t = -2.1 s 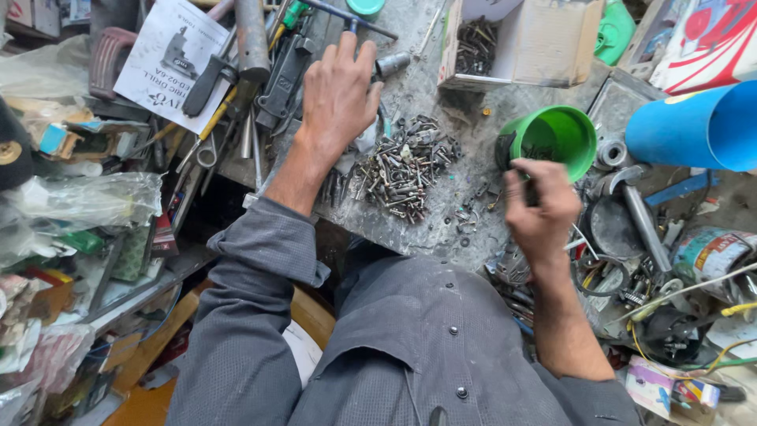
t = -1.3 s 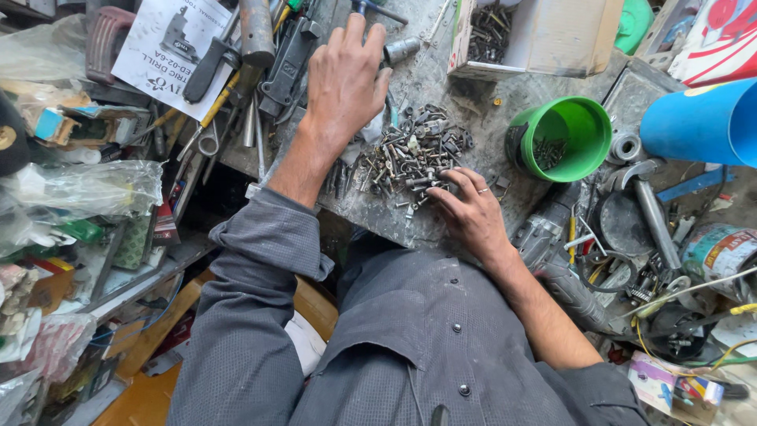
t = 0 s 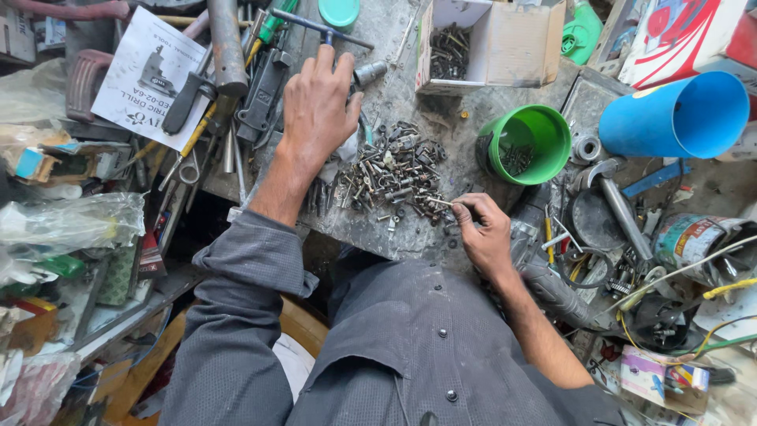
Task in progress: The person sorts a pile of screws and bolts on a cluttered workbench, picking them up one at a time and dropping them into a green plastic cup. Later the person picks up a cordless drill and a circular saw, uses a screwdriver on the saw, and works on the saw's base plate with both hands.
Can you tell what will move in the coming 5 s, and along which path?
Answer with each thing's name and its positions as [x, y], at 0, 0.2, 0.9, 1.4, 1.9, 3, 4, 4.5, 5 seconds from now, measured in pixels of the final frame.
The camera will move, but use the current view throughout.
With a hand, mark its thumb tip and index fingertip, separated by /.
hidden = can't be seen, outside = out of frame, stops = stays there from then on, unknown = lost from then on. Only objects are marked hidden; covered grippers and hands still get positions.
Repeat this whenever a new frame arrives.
long silver screw: [440, 201] [480, 145] hidden hidden hidden hidden hidden hidden hidden
small dark screw: hidden hidden hidden [443, 208] [460, 213] [445, 203] [441, 206] [467, 124] hidden
right hand: [454, 205]/[456, 202] [495, 154]/[500, 148] [460, 210]/[461, 198] [447, 214]/[444, 205] [475, 209]/[466, 203] [449, 210]/[451, 197] [446, 212]/[444, 204] [471, 136]/[471, 125] [465, 114]/[467, 97]

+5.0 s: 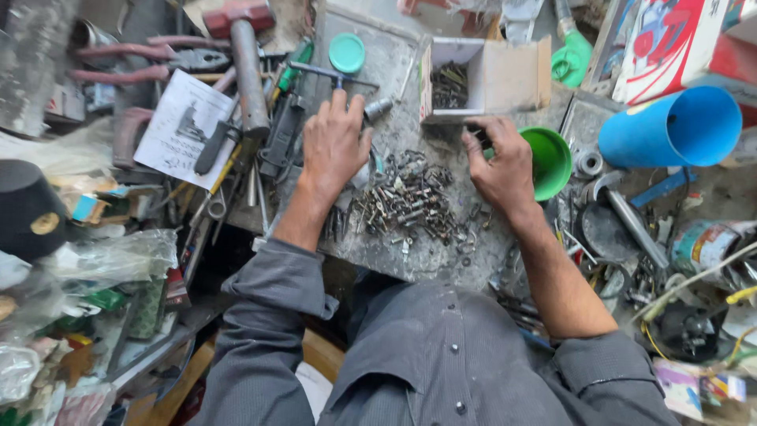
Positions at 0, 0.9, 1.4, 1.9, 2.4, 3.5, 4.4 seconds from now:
long thin silver bolt: hidden hidden hidden [455, 222] [448, 225] [651, 146] hidden
left hand: [369, 132]/[357, 107] [367, 131]/[355, 107] [369, 131]/[356, 108] [368, 130]/[356, 106] [370, 131]/[357, 106] [365, 134]/[353, 112] [374, 112]/[375, 98]
right hand: [467, 138]/[468, 123] [454, 236]/[458, 224] [474, 225]/[466, 224] [450, 223]/[454, 217] [459, 228]/[458, 224] [670, 154]/[667, 157] [314, 304]/[316, 300]

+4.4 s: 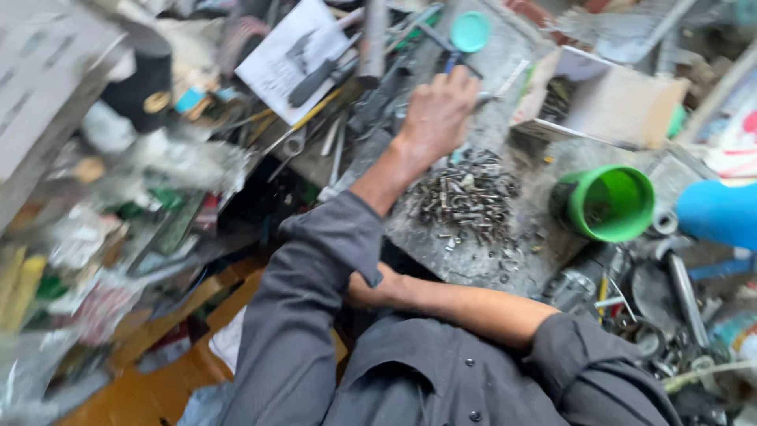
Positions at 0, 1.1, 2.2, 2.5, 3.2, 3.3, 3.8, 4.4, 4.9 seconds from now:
short metal bushing: hidden hidden hidden hidden [495, 226] [497, 230] [510, 239] [501, 235] [499, 229]
left hand: [460, 105]/[468, 91] [439, 126]/[441, 94] [444, 120]/[441, 94] [444, 126]/[443, 99] stops
right hand: [336, 273]/[338, 270] [565, 234]/[514, 210] [645, 91]/[615, 76] [585, 187]/[577, 173] [502, 236]/[503, 220] [502, 235]/[500, 220] [525, 239]/[507, 228] [501, 244]/[504, 229] [499, 242]/[507, 227]

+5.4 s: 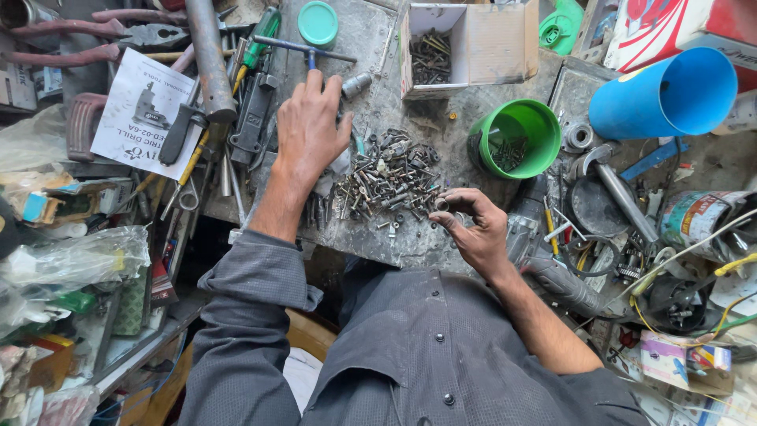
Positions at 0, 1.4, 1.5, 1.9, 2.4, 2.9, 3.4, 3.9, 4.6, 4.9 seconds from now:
short metal bushing: [441, 204] hidden hidden hidden hidden hidden [605, 174] hidden hidden hidden
right hand: [434, 214]/[445, 199] [434, 210]/[432, 194] [434, 211]/[428, 196] [454, 195]/[445, 186] [455, 192]/[448, 188] [435, 214]/[425, 195] [586, 155]/[599, 156] [616, 95]/[586, 94] [460, 172]/[456, 166] [437, 197]/[440, 183]

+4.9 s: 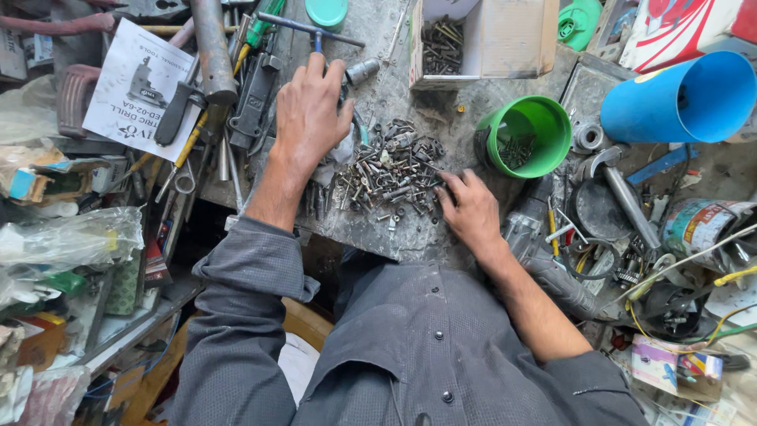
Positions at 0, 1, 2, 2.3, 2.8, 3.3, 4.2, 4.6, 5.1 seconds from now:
right hand: [439, 191]/[443, 177] [427, 181]/[439, 168] [422, 179]/[437, 160] [444, 188]/[451, 183] [435, 197]/[437, 188] [446, 195]/[445, 191] [536, 51]/[516, 19] [470, 191]/[468, 182] [427, 206]/[437, 190]

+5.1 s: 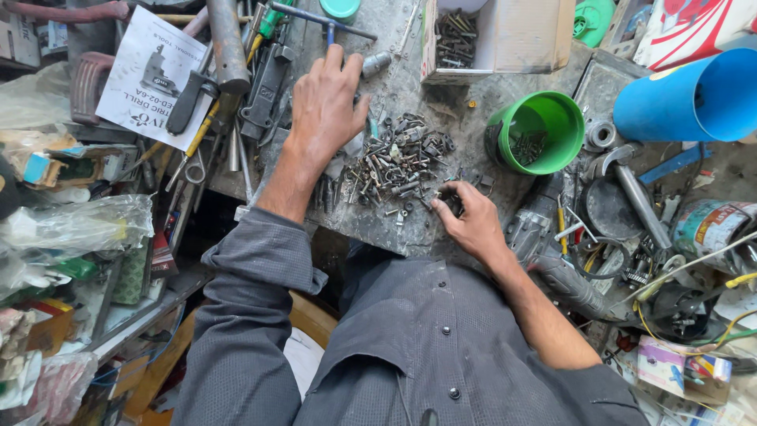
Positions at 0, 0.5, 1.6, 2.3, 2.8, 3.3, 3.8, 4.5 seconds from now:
small pale brass piece: [442, 196] [449, 199] outside hidden hidden hidden hidden hidden
right hand: [435, 202]/[444, 187] [454, 201]/[444, 191] outside [468, 203]/[471, 193] [464, 216]/[463, 202] [473, 208]/[477, 205] [463, 181]/[468, 176] [468, 174]/[463, 167]

